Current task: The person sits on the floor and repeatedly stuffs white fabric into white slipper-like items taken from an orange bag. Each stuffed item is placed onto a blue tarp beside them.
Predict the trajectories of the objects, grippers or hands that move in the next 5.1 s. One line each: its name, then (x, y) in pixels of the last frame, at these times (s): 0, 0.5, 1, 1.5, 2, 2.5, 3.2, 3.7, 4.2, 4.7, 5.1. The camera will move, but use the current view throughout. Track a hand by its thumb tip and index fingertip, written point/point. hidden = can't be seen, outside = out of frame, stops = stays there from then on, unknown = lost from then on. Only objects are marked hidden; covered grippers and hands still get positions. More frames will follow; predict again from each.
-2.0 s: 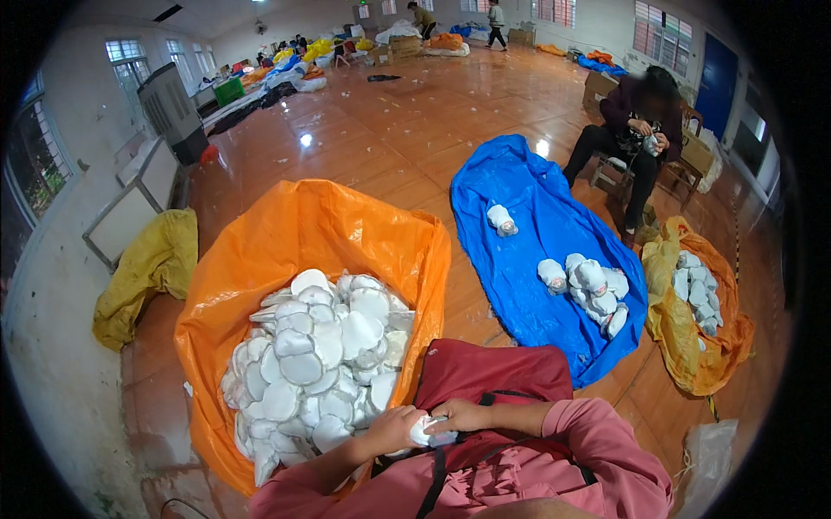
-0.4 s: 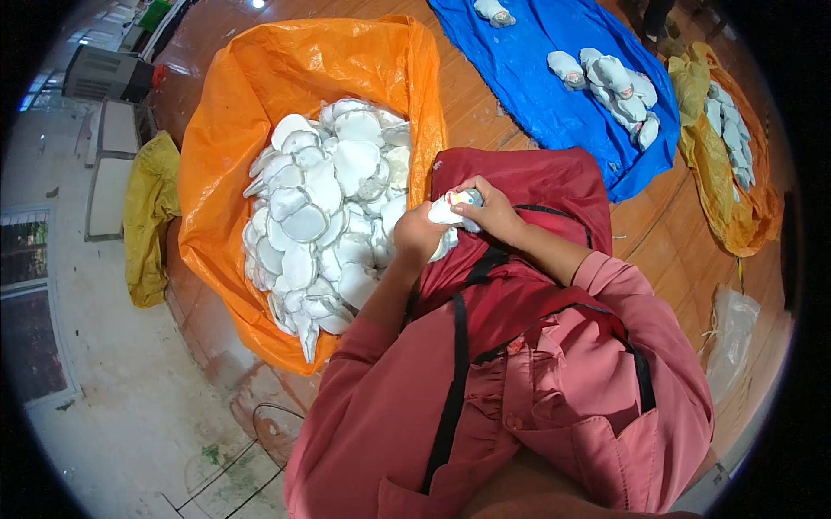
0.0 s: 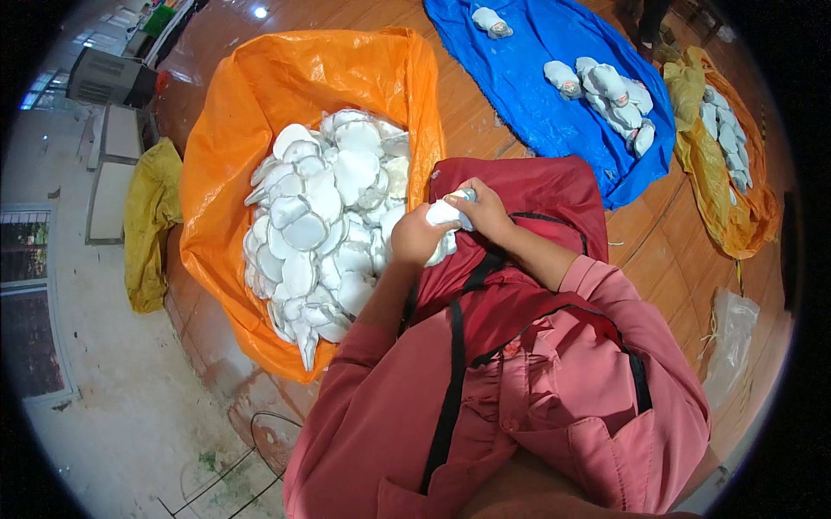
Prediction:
white fabric plush shell: (448, 213) (467, 221) (453, 241) (450, 245) (466, 254) (464, 249) (431, 232) (441, 234) (456, 223) (455, 227) (467, 231)
left hand: (453, 227)/(436, 216) (471, 228)/(459, 215) (455, 218)/(450, 206) (462, 219)/(460, 208) (474, 235)/(465, 220) (479, 230)/(449, 188) (401, 194)/(388, 195) (411, 199)/(416, 189) (418, 192)/(420, 195) (429, 207)/(421, 202) (458, 245)/(450, 203)
right hand: (448, 200)/(458, 194) (459, 189)/(460, 192) (454, 198)/(457, 197) (456, 201)/(455, 199) (458, 208)/(457, 204) (451, 166)/(443, 176) (439, 257)/(432, 223) (448, 246)/(439, 207) (483, 199)/(482, 184) (456, 235)/(469, 215) (468, 241)/(471, 219)

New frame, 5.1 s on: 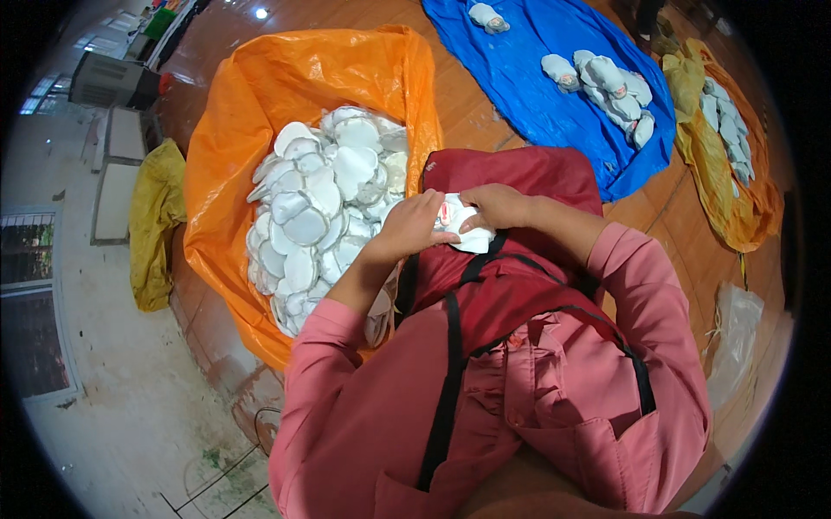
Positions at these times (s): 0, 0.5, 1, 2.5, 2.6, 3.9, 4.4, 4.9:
white fabric plush shell: (464, 223) (477, 228) (475, 262) (449, 220) (443, 217) (457, 218) (448, 211) (450, 216)
left hand: (454, 237)/(446, 196) (464, 248)/(464, 203) (460, 257)/(464, 240) (426, 196)/(433, 200) (420, 197)/(429, 200) (434, 205)/(436, 197) (426, 173)/(423, 176) (426, 177)/(429, 181)
right hand: (464, 233)/(467, 212) (476, 234)/(476, 220) (487, 258)/(499, 246) (445, 230)/(460, 222) (443, 223)/(459, 220) (449, 215)/(467, 215) (433, 196)/(449, 197) (447, 205)/(460, 207)

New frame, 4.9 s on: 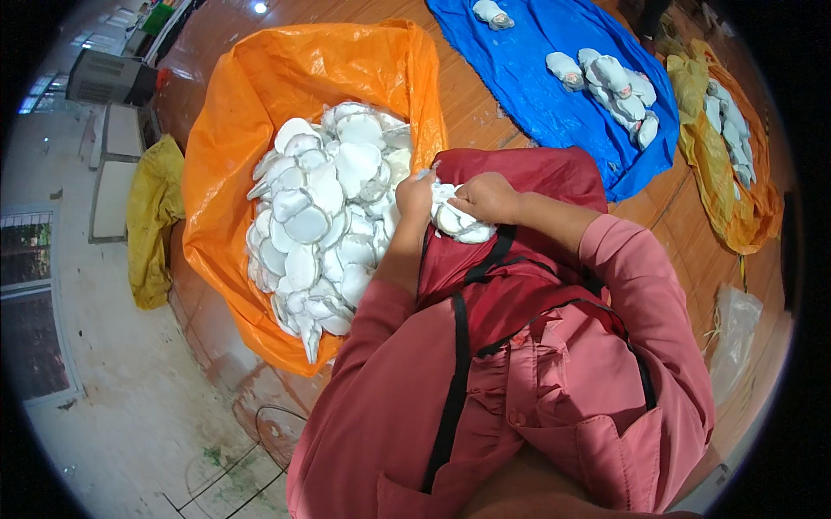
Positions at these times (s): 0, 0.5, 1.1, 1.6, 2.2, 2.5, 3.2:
white fabric plush shell: (454, 214) (453, 219) (442, 223) (430, 210) (446, 217) (452, 218) (456, 206)
left hand: (430, 174)/(433, 178) (430, 172)/(431, 179) (409, 172)/(412, 180) (405, 163)/(412, 175) (431, 168)/(426, 159) (444, 201)/(443, 167) (442, 173)/(431, 169)
right hand: (452, 204)/(466, 206) (464, 225)/(477, 227) (452, 214)/(460, 224) (443, 209)/(451, 219) (458, 217)/(459, 202) (469, 216)/(465, 207) (450, 222)/(464, 203)

